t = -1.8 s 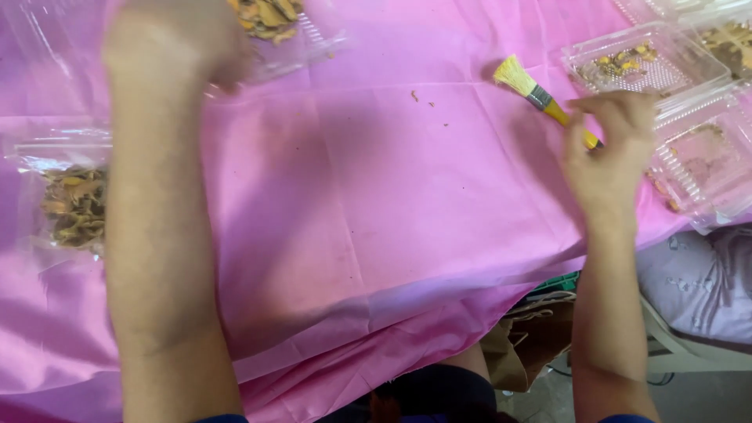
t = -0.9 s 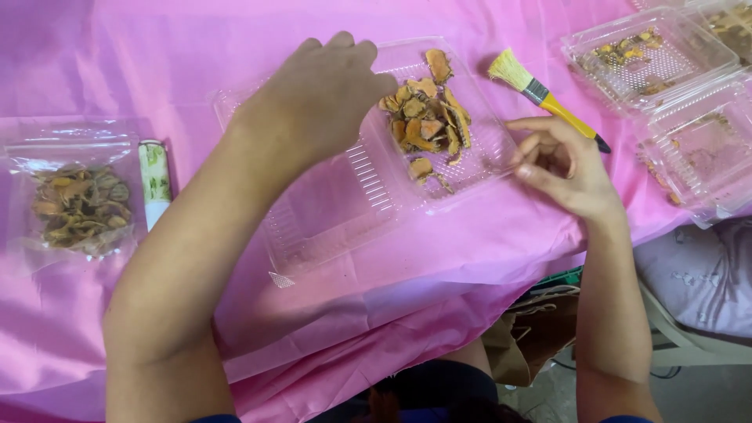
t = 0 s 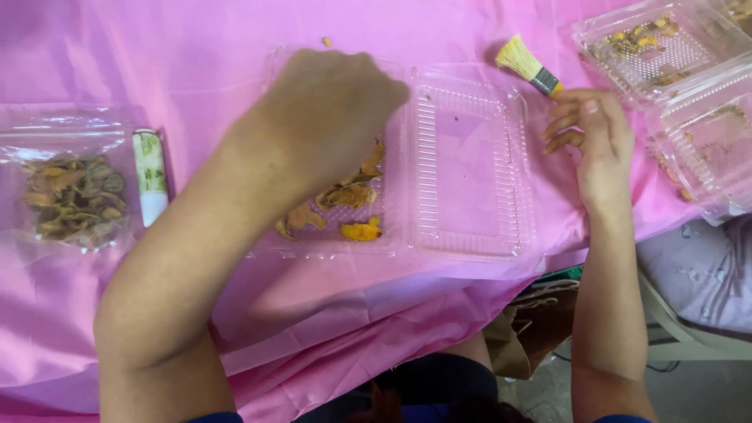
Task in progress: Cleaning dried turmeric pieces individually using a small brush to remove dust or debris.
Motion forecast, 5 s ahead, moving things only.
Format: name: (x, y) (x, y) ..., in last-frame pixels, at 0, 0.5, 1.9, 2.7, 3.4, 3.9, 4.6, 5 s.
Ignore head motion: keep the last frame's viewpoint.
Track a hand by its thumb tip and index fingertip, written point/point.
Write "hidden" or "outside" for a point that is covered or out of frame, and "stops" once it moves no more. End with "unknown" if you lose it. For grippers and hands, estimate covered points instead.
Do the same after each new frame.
clear plastic clamshell container with turmeric slices: (402, 159) (407, 151) (390, 124) (382, 143) (379, 157) (394, 152) (397, 143) (397, 143)
long oval dried turmeric slice: hidden hidden hidden (417, 123) (431, 127) (438, 131) (431, 143) (431, 144)
left hand: (336, 105)/(367, 127) (309, 136)/(319, 116) (397, 66)/(399, 63) (435, 120)/(391, 128) (412, 124)/(411, 134) (403, 130)/(413, 139) (400, 133)/(407, 150) (398, 135)/(404, 151)
right hand: (596, 100)/(569, 93) (525, 121)/(533, 97) (522, 87)/(536, 60) (525, 92)/(540, 57) stops

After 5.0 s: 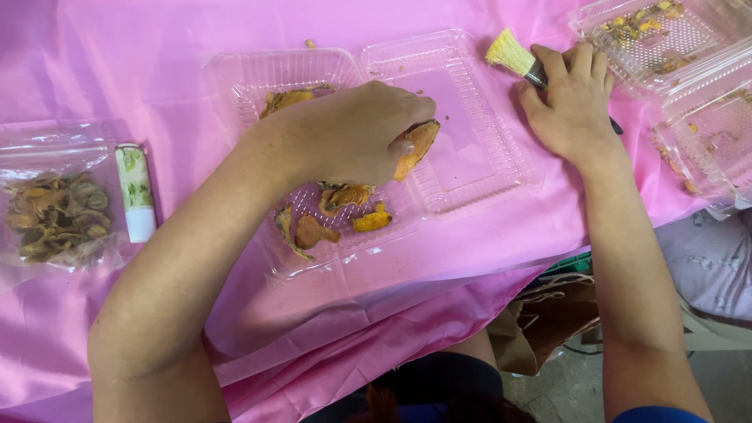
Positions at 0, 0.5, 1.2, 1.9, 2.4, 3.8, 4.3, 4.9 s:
long oval dried turmeric slice: (417, 148) (416, 149) (420, 155) (418, 157) (418, 157) (406, 161) stops

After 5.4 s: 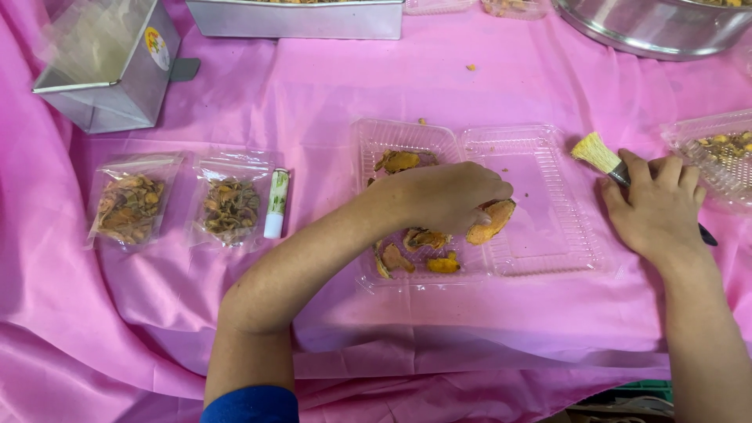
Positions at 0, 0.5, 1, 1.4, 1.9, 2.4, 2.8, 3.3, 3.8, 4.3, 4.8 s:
small brush with yellow handle: (636, 184) (636, 184) (636, 184) (636, 184) (636, 184) (636, 184) (653, 220) (677, 225) (704, 230) (727, 221) (634, 195)
long oval dried turmeric slice: (491, 221) (492, 222) (491, 222) (492, 222) (492, 222) (492, 222) (491, 222) (493, 221) (492, 221) (503, 201) (513, 133)
left hand: (466, 209)/(472, 214) (473, 214)/(472, 215) (471, 210)/(471, 213) (474, 214)/(471, 212) (471, 213)/(470, 212) (477, 217)/(473, 214) (474, 216)/(473, 217) (486, 224)/(495, 212) (467, 210)/(470, 213) (489, 194)/(478, 206) (510, 134)/(495, 139)
right hand: (604, 177)/(624, 150) (604, 178)/(624, 150) (604, 178)/(624, 150) (604, 177)/(624, 150) (604, 179)/(625, 150) (609, 181)/(629, 152) (683, 267)/(681, 230) unknown

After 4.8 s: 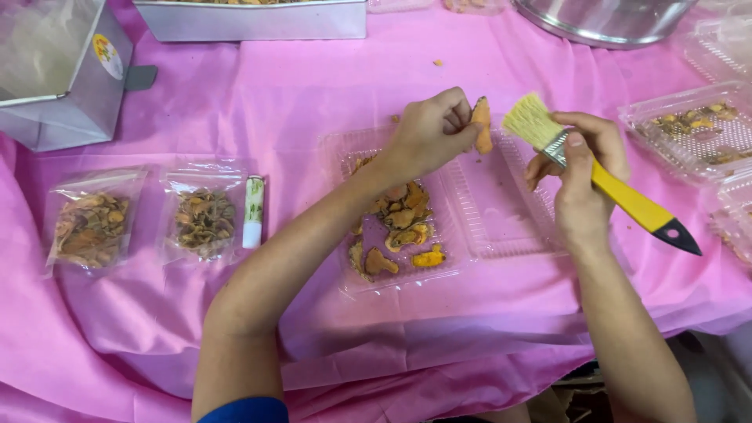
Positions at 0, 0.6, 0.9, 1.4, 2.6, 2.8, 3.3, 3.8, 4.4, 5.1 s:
small brush with yellow handle: (599, 176) (579, 193) (581, 184) (600, 183) (604, 183) (580, 187) (595, 188) (592, 188) (577, 194) (563, 199)
long oval dried turmeric slice: (482, 125) (488, 141) (484, 147) (485, 167) (469, 157) (468, 156) (481, 157) (478, 161) (470, 158) (467, 157)
left hand: (479, 126)/(466, 131) (484, 148)/(479, 149) (479, 152)/(487, 127) (479, 166)/(496, 155) (463, 161)/(476, 164) (466, 155)/(476, 148) (480, 148)/(492, 142) (478, 152)/(489, 140) (475, 147)/(489, 144) (472, 141)/(485, 139)
right hand: (570, 132)/(555, 122) (543, 155)/(525, 146) (551, 152)/(538, 137) (564, 151)/(531, 158) (566, 150)/(528, 157) (541, 158)/(513, 156) (555, 153)/(527, 152) (547, 162)/(521, 159) (544, 162)/(520, 153) (531, 172)/(506, 167)

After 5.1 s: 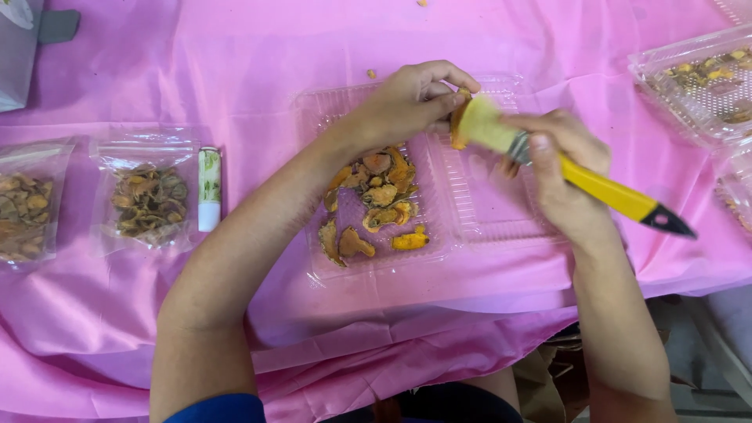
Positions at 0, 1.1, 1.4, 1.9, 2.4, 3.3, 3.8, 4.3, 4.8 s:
small brush with yellow handle: (568, 168) (619, 168) (615, 172) (602, 181) (608, 164) (634, 171) (627, 161) (638, 147) (615, 150)
long oval dried turmeric slice: (458, 120) (520, 167) stops
small irregular dried turmeric slice: hidden hidden (412, 156) (461, 97) (505, 84) (505, 109) (497, 105) (499, 109) (482, 110)
left hand: (464, 99)/(479, 97) (363, 147)/(378, 149) (374, 136)/(389, 151) (437, 96)/(426, 126) (493, 105)/(508, 96) (491, 136)/(516, 105) (494, 128)/(519, 100) (487, 125)/(510, 98) (466, 121)/(505, 106)
right hand: (533, 137)/(503, 132) (602, 121)/(559, 114) (590, 125)/(546, 118) (573, 139)/(531, 130) (599, 128)/(567, 106) (608, 130)/(550, 132) (618, 117)/(567, 112) (620, 105)/(578, 96) (606, 110)/(558, 102)

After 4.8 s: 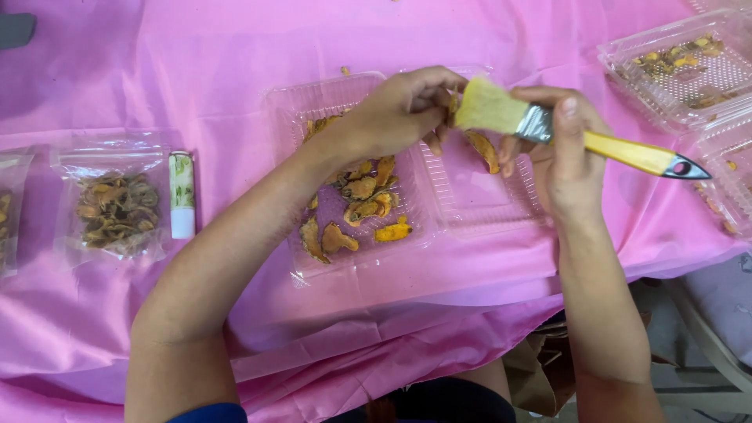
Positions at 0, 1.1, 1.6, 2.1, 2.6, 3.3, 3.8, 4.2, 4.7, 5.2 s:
small brush with yellow handle: (582, 139) (589, 149) (593, 153) (629, 137) (623, 134) (586, 148) (583, 142) (586, 151) (604, 141) (591, 137)
small irregular dried turmeric slice: (454, 103) (464, 97) (466, 108) (462, 89) (490, 125) stops
flat brownish dried turmeric slice: hidden hidden hidden hidden (332, 128) (458, 90) (480, 96) (477, 89) stops
left hand: (439, 115)/(476, 98) (459, 110)/(479, 116) (458, 120)/(487, 103) (439, 99)/(465, 52) (298, 123)/(308, 127) (446, 106)/(457, 112) (469, 123)/(499, 116) (470, 125)/(490, 120) (470, 117)/(490, 115) (469, 110)/(490, 95)
right hand: (570, 99)/(526, 94) (556, 111)/(512, 115) (555, 116)/(512, 129) (612, 93)/(559, 95) (602, 94)/(548, 102) (566, 114)/(523, 108) (583, 113)/(564, 82) (573, 112)/(543, 101) (593, 105)/(552, 105) (579, 104)/(532, 102)

